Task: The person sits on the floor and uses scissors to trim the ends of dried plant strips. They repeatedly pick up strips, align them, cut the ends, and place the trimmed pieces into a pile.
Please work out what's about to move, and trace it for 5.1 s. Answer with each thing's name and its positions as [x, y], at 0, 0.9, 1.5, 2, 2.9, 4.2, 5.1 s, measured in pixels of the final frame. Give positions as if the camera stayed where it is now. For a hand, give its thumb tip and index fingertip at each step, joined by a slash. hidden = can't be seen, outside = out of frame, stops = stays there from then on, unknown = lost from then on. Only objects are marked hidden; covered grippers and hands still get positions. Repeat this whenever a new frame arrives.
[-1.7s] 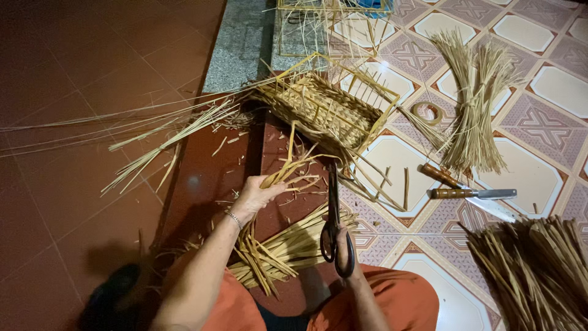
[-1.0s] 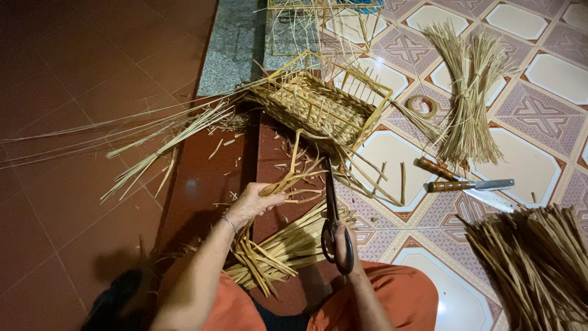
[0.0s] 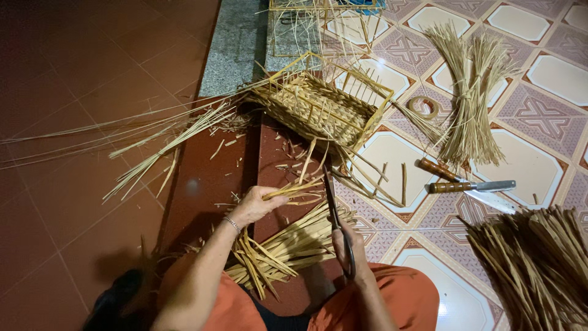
black-handled scissors: [337, 225] [335, 215] [320, 212] [314, 222] [313, 218] [309, 228] [309, 228]
bunch of dried plant strips: [262, 199] [256, 199] [236, 201] [217, 204] [210, 215] [222, 189] [314, 222]
left hand: [287, 200]/[287, 197] [274, 200]/[277, 200] [250, 198]/[258, 197] [223, 193]/[233, 191] [217, 205]/[231, 202] [216, 167]/[230, 172] [296, 216]/[298, 209]
right hand: [337, 230]/[333, 219] [349, 214]/[328, 226] [326, 211]/[313, 217] [321, 222]/[306, 223] [322, 215]/[307, 229] [240, 274]/[257, 223] [309, 213]/[304, 217]

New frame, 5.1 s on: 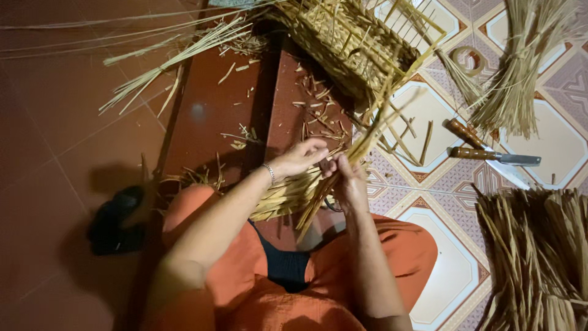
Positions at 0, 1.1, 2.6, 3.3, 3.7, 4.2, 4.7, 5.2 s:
bunch of dried plant strips: [345, 165] [347, 190] [367, 187] [366, 187] [367, 188] [366, 189] [374, 186] [414, 206]
left hand: [325, 156]/[326, 150] [338, 190]/[334, 191] [337, 163]/[334, 176] [332, 185]/[337, 173] [338, 183]/[341, 167] [332, 178]/[327, 180] [343, 202]/[346, 169] [340, 200]/[339, 190]
right hand: [342, 155]/[335, 158] [365, 174]/[354, 168] [385, 179]/[379, 178] [383, 179]/[378, 175] [380, 179]/[374, 176] [383, 179]/[377, 176] [378, 177]/[371, 176] [440, 208]/[432, 204]

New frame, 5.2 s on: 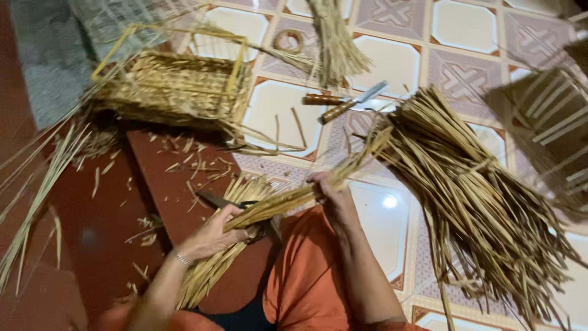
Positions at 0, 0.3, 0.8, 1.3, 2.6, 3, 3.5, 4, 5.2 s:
black-handled scissors: [239, 213] [239, 213] [239, 213] [239, 213] [234, 189] [242, 201] [203, 239] stops
bunch of dried plant strips: [308, 191] [386, 202] [470, 213] hidden hidden hidden hidden hidden hidden
bunch of dried plant strips: hidden hidden hidden hidden [191, 212] [153, 198] [144, 221] [150, 220] [183, 221]
left hand: [247, 231]/[245, 219] [291, 209]/[288, 198] [287, 196]/[287, 180] [194, 220]/[192, 212] [197, 211]/[193, 212] [158, 196]/[162, 198] [150, 218]/[155, 216] [158, 219]/[163, 214] [186, 222]/[187, 225]
right hand: [324, 180]/[318, 180] [383, 194]/[379, 196] [469, 188]/[462, 189] [451, 188]/[447, 199] [247, 200]/[259, 184] [259, 209]/[268, 187] [198, 204]/[194, 195] [184, 189]/[178, 192] [189, 179]/[188, 187]

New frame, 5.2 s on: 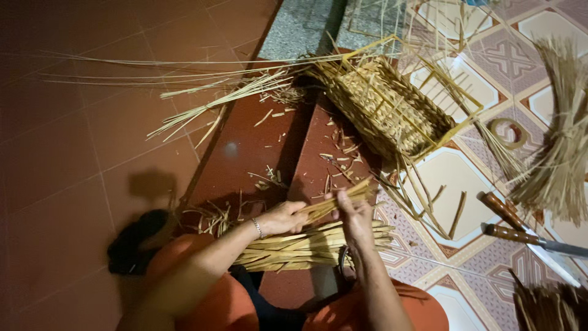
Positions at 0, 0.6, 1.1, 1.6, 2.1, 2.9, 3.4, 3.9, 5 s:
black-handled scissors: [345, 253] [345, 253] [345, 253] [345, 253] [352, 232] [366, 232] [386, 228] [333, 217] [333, 231]
bunch of dried plant strips: [308, 213] [293, 198] [258, 193] [253, 197] [252, 175] [277, 185] [277, 186] [275, 189] [266, 176]
left hand: [307, 215]/[303, 216] [284, 168]/[291, 174] [252, 140]/[255, 143] [248, 135]/[252, 140] [266, 143]/[270, 151] [306, 169]/[303, 172] [305, 169]/[302, 173] [305, 168]/[305, 168] [287, 153]/[289, 160]
right hand: [343, 191]/[335, 195] [306, 221]/[300, 218] [277, 266]/[273, 259] [267, 297]/[262, 283] [341, 251]/[349, 240] [364, 242]/[380, 230] [375, 236]/[384, 220] [332, 214]/[336, 202] [339, 233]/[332, 218]

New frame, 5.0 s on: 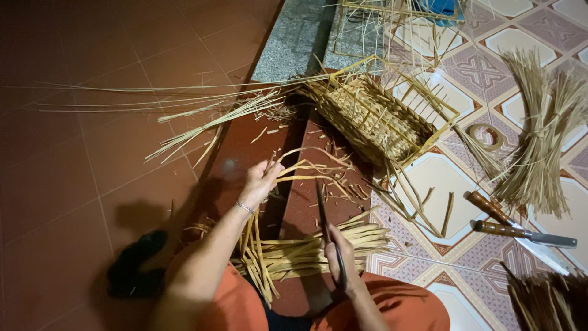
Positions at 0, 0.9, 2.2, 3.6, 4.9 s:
black-handled scissors: [327, 234] [341, 229] [325, 241] [338, 231] [329, 249]
bunch of dried plant strips: [260, 188] [260, 193] [257, 195] [260, 196] [290, 182]
left hand: [279, 166]/[281, 172] [280, 170]/[284, 176] [270, 163]/[274, 170] [279, 171]/[274, 179] [303, 163]/[304, 164]
right hand: [333, 238]/[325, 225] [335, 230]/[346, 214] [339, 240]/[311, 231] [346, 223]/[322, 231] [276, 235]/[287, 217]

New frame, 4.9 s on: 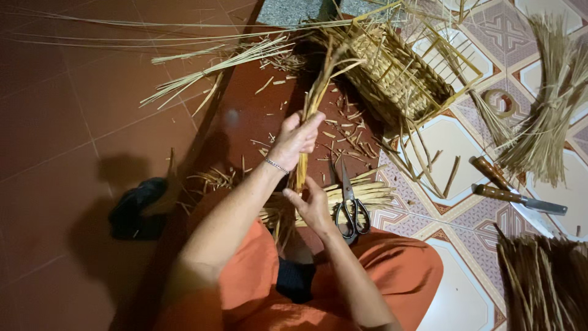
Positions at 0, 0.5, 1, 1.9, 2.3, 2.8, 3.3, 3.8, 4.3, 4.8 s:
black-handled scissors: [348, 200] [348, 200] [348, 200] [348, 200] [348, 200] [348, 200] [348, 200] [351, 194] [350, 198] [358, 185]
bunch of dried plant strips: [305, 138] [364, 167] [341, 172] [301, 150] [320, 173] [328, 183] [326, 186] [299, 161] [244, 125] [285, 154]
left hand: [321, 118]/[321, 119] [336, 159]/[334, 176] [322, 129]/[331, 124] [320, 132]/[324, 115] [338, 170]/[342, 168] [344, 182]/[343, 190] [345, 189]/[323, 203] [323, 149]/[320, 157] [261, 97]/[257, 98] [310, 140]/[306, 143]
right hand: [285, 192]/[296, 176] [383, 169]/[379, 166] [360, 192]/[358, 183] [336, 209]/[314, 200] [360, 163]/[355, 161] [361, 173]/[357, 175] [358, 176]/[360, 167] [348, 204]/[354, 202] [350, 219]/[362, 207] [360, 191]/[349, 180]

